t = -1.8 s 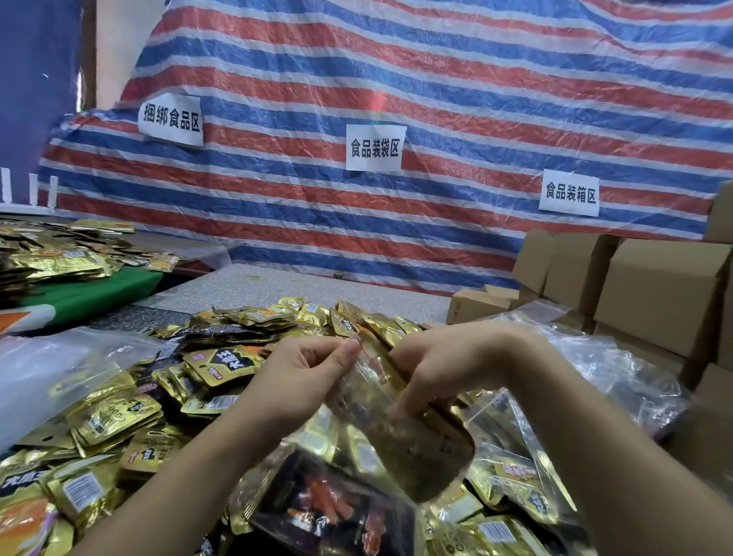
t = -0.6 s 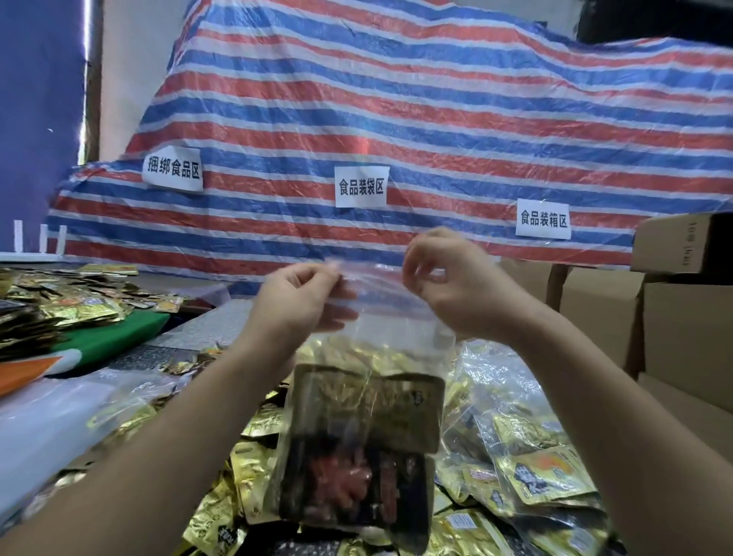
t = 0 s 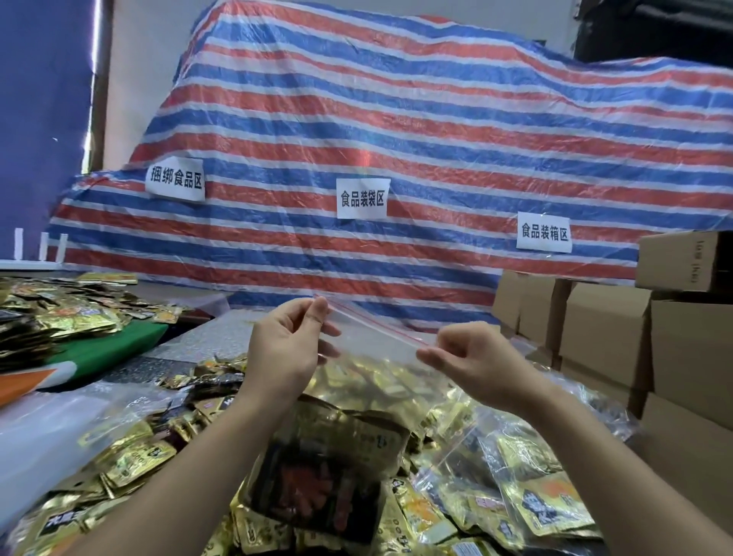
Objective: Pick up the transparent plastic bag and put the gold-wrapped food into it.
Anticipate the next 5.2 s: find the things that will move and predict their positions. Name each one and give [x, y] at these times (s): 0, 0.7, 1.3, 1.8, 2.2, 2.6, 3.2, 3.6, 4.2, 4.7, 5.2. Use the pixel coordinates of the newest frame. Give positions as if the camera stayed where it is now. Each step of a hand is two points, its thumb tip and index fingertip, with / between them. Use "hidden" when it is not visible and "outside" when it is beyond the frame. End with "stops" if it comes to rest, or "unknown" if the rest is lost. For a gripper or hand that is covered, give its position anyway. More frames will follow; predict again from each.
clear zip bag with snack packets: [338, 422] [363, 451] [379, 438] [370, 440] [379, 436] [358, 439] [367, 443] [364, 442] [343, 426] [332, 426] [338, 422]
bundle of gold snack packets: [344, 436] [363, 457] [383, 452] [374, 454] [375, 450] [354, 453] [369, 466] [373, 455] [348, 450] [332, 438] [340, 436]
left hand: [323, 296]/[334, 313] [364, 320]/[381, 335] [356, 321]/[366, 335] [368, 309]/[375, 325] [372, 302]/[378, 314] [366, 303]/[371, 319] [368, 305]/[375, 321] [378, 304]/[387, 319] [329, 294]/[340, 315] [312, 279]/[323, 300] [332, 281]/[340, 301]
right hand: [414, 352]/[443, 373] [352, 356]/[362, 341] [364, 330]/[380, 347] [370, 315]/[377, 333] [370, 305]/[373, 322] [369, 310]/[371, 323] [372, 313]/[375, 326] [378, 311]/[379, 326] [388, 345]/[394, 361] [422, 373]/[428, 387] [440, 379]/[445, 395]

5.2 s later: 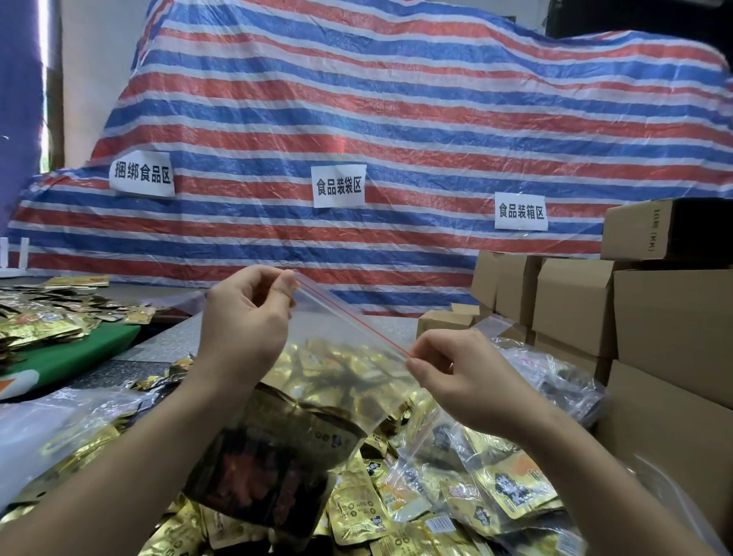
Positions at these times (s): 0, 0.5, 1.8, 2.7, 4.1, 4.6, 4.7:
clear zip bag with snack packets: [300, 410] [343, 430] [487, 397] [484, 404] [476, 391] stops
bundle of gold snack packets: [302, 424] [348, 436] hidden hidden hidden hidden hidden
left hand: [288, 269]/[297, 288] [338, 277]/[351, 294] [331, 379]/[346, 383] [326, 393]/[343, 402] [299, 367]/[306, 425] [163, 369]/[132, 362] [128, 383]/[87, 385]
right hand: [404, 361]/[408, 376] [329, 395]/[348, 373] [485, 401]/[515, 360] [470, 392]/[481, 369] [361, 361]/[367, 391] [336, 356]/[333, 363] [324, 361]/[322, 367]

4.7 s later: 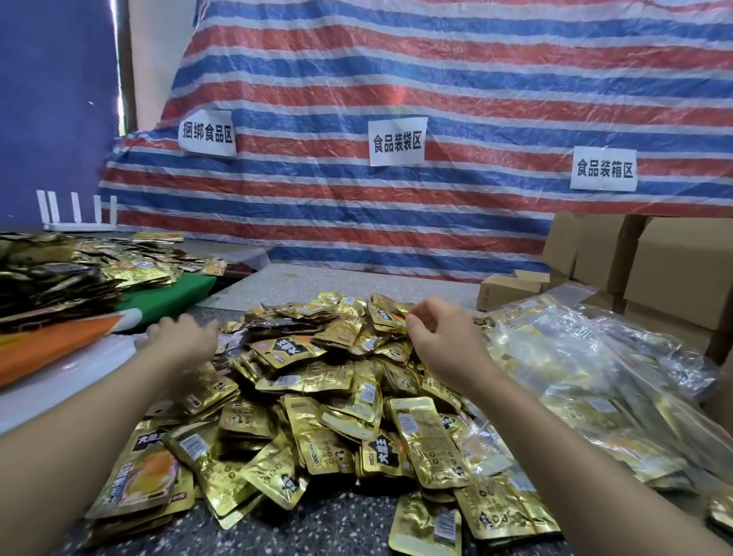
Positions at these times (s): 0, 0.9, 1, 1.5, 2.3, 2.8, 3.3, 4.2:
clear zip bag: hidden [182, 360] [282, 307] [393, 381] [408, 394] [409, 382] [411, 368] [427, 397]
left hand: [216, 325]/[182, 324] [248, 292]/[236, 265] [311, 280]/[307, 248] [430, 410]/[462, 368] [473, 411]/[458, 421] [465, 400]/[448, 415] [455, 398]/[448, 409] [460, 385]/[455, 414]
right hand: [405, 315]/[403, 321] [408, 317]/[405, 332] [418, 296]/[401, 324] [462, 360]/[448, 369] [447, 381]/[433, 389] [451, 391]/[448, 397] [451, 396]/[446, 402] [459, 384]/[448, 398]

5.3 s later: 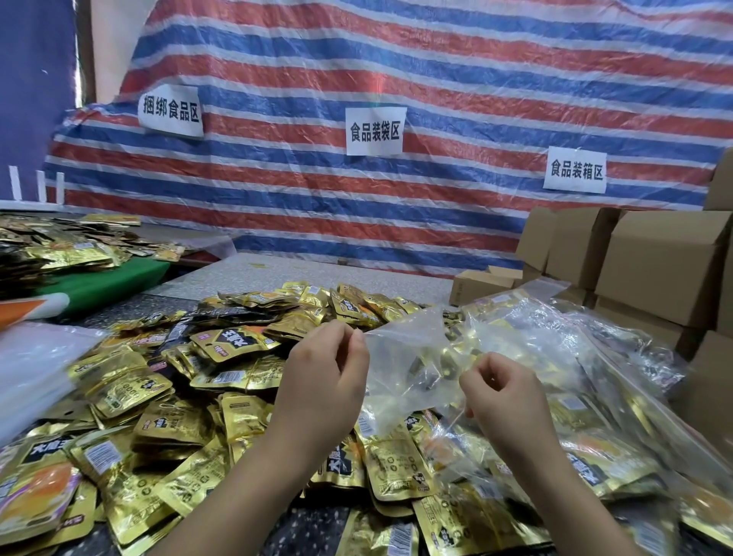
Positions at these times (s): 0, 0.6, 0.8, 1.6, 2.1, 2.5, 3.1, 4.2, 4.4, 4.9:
clear zip bag: [412, 378] [442, 363] [446, 352] [369, 363] [357, 369] [352, 371] [354, 367] [362, 374] [362, 376] [361, 387]
bundle of gold snack packets: hidden hidden hidden hidden hidden hidden [414, 248] [400, 294] [399, 313] [392, 352]
left hand: [358, 330]/[355, 366] [452, 431]/[426, 328] [403, 354]/[421, 334] [320, 315]/[341, 325] [318, 324]/[339, 325] [313, 305]/[334, 309] [305, 297]/[337, 302] [307, 296]/[343, 311] [308, 296]/[344, 312] [320, 304]/[352, 330]
right hand: [463, 378]/[472, 396] [472, 361]/[480, 377] [474, 340]/[491, 363] [414, 303]/[416, 302] [376, 335]/[388, 317] [390, 317]/[396, 315] [412, 248]/[402, 249] [391, 288]/[384, 279] [390, 310]/[380, 306] [382, 343]/[384, 344]

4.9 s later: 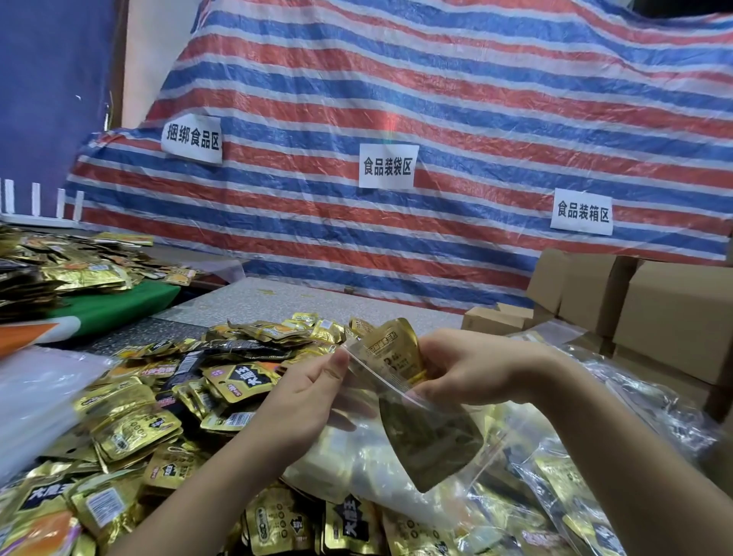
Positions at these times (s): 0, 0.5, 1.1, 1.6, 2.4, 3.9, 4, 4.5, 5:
clear zip bag: [384, 441] [398, 459] [402, 401] [397, 398] [364, 434] [367, 441] stops
bundle of gold snack packets: [417, 404] [419, 439] [396, 452] [380, 502] [358, 500] [363, 504] stops
left hand: [345, 350]/[374, 377] [361, 363]/[383, 398] [354, 310]/[379, 339] [347, 254]/[372, 279] [319, 343]/[345, 360] stops
right hand: [406, 393]/[408, 394] [403, 425]/[410, 416] [402, 320]/[431, 356] [420, 254]/[443, 300] [451, 432]/[437, 405] [429, 367]/[411, 361] [413, 391]/[404, 398] [399, 389]/[424, 398] [441, 328]/[436, 335]

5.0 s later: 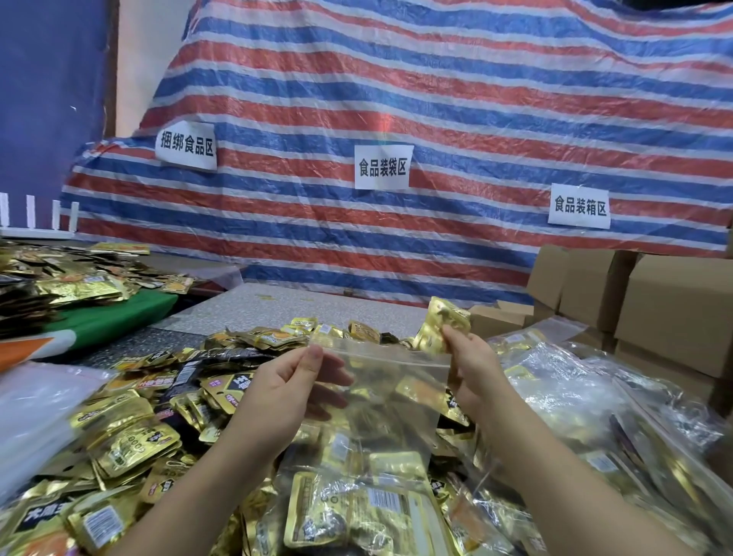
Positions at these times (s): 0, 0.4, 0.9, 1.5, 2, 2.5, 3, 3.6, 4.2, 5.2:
clear zip bag: [366, 449] [367, 451] [368, 454] [363, 457] [362, 459] [359, 461] [366, 466] [389, 423] [416, 437] [411, 370]
bundle of gold snack packets: [365, 516] [366, 515] [363, 516] [365, 519] [364, 519] [364, 518] [364, 523] [384, 536] [413, 537] [367, 436]
bundle of gold snack packets: [435, 344] [450, 322] [426, 290] [420, 308] [386, 359] [376, 375] [388, 422] [384, 440] [405, 448] [411, 400]
left hand: [317, 345]/[346, 369] [322, 352]/[346, 372] [334, 359]/[350, 365] [337, 363]/[352, 373] [338, 362]/[358, 371] [332, 353]/[356, 359] [340, 361]/[368, 368] [340, 263]/[368, 285] [357, 285]/[384, 301] [405, 232]/[423, 249]
right hand: [440, 330]/[436, 337] [453, 310]/[441, 306] [424, 309]/[409, 284] [414, 341]/[404, 300] [401, 380]/[379, 357] [391, 392]/[375, 383] [389, 417]/[400, 418] [413, 315]/[433, 324] [424, 309]/[454, 288] [406, 250]/[424, 273]

